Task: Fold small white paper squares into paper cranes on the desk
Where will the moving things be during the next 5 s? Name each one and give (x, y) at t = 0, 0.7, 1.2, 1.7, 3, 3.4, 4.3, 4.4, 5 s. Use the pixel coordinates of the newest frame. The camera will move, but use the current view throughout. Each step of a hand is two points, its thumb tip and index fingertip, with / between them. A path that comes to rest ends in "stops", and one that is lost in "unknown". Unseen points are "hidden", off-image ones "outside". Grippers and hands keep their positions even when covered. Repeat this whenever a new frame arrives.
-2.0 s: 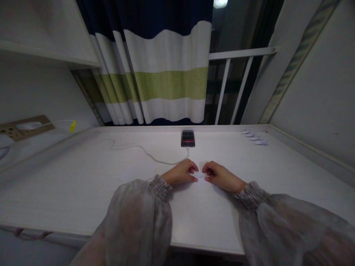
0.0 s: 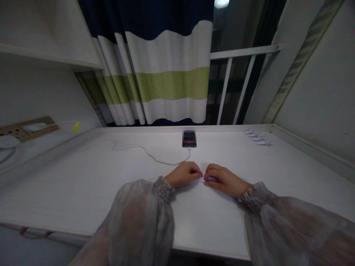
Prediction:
right hand: (206, 183)/(205, 183) (204, 177)/(204, 182) (203, 175)/(205, 180) (204, 176)/(206, 179) (207, 176)/(207, 178) (206, 177)/(208, 178) (205, 178)/(204, 177) (205, 178)/(205, 177) (211, 179)/(208, 177)

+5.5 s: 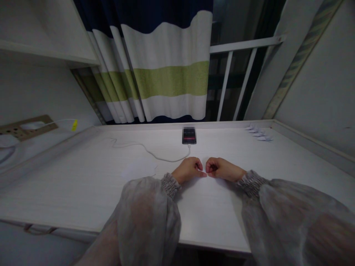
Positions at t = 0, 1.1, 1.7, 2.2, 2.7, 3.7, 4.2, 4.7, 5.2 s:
left hand: (207, 177)/(201, 171) (200, 170)/(204, 169) (203, 172)/(205, 170) (204, 175)/(204, 170) (201, 171)/(205, 169) (190, 173)/(205, 165) (199, 175)/(203, 169) (197, 176)/(202, 169) (200, 176)/(202, 169)
right hand: (211, 175)/(209, 173) (209, 185)/(203, 187) (207, 183)/(202, 186) (210, 173)/(201, 172) (208, 176)/(202, 177) (203, 177)/(202, 178) (203, 174)/(202, 177) (203, 172)/(202, 175) (202, 171)/(203, 174)

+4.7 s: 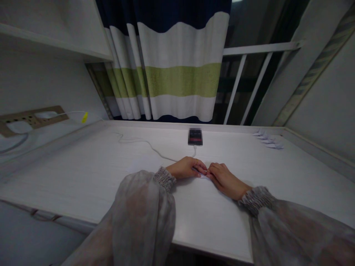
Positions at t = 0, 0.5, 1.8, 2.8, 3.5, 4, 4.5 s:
right hand: (208, 174)/(207, 178) (207, 173)/(207, 177) (207, 173)/(207, 176) (209, 172)/(208, 173) (209, 175)/(208, 176) (212, 176)/(209, 176) (215, 175)/(211, 171)

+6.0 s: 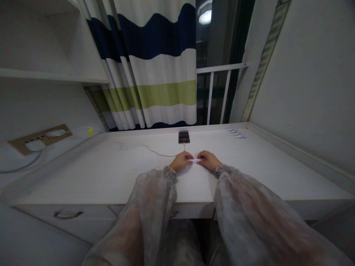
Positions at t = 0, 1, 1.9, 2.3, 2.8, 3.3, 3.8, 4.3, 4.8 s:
white origami paper: (195, 160) (187, 141) (194, 145) stops
left hand: (192, 163)/(193, 160) (189, 143)/(187, 143) (194, 146)/(194, 146) (194, 145)/(194, 145) (196, 148)/(196, 146) stops
right hand: (197, 163)/(196, 161) (194, 144)/(194, 145) (194, 145)/(194, 144) (195, 145)/(193, 144) (197, 145)/(194, 145) stops

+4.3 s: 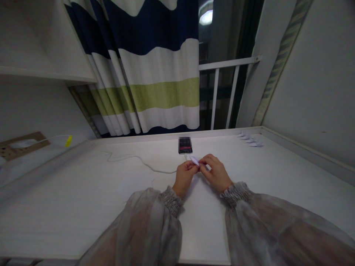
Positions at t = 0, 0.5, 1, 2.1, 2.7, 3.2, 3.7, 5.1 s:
white origami paper: (195, 161) (195, 161) (193, 162) (196, 162) (198, 161) (198, 164) (199, 166) (199, 169)
left hand: (201, 167)/(201, 166) (202, 167)/(201, 165) (199, 168)/(199, 166) (198, 166)/(198, 166) (198, 164)/(195, 163) (198, 166)/(193, 160) (199, 165)/(195, 163) (201, 167)/(190, 160)

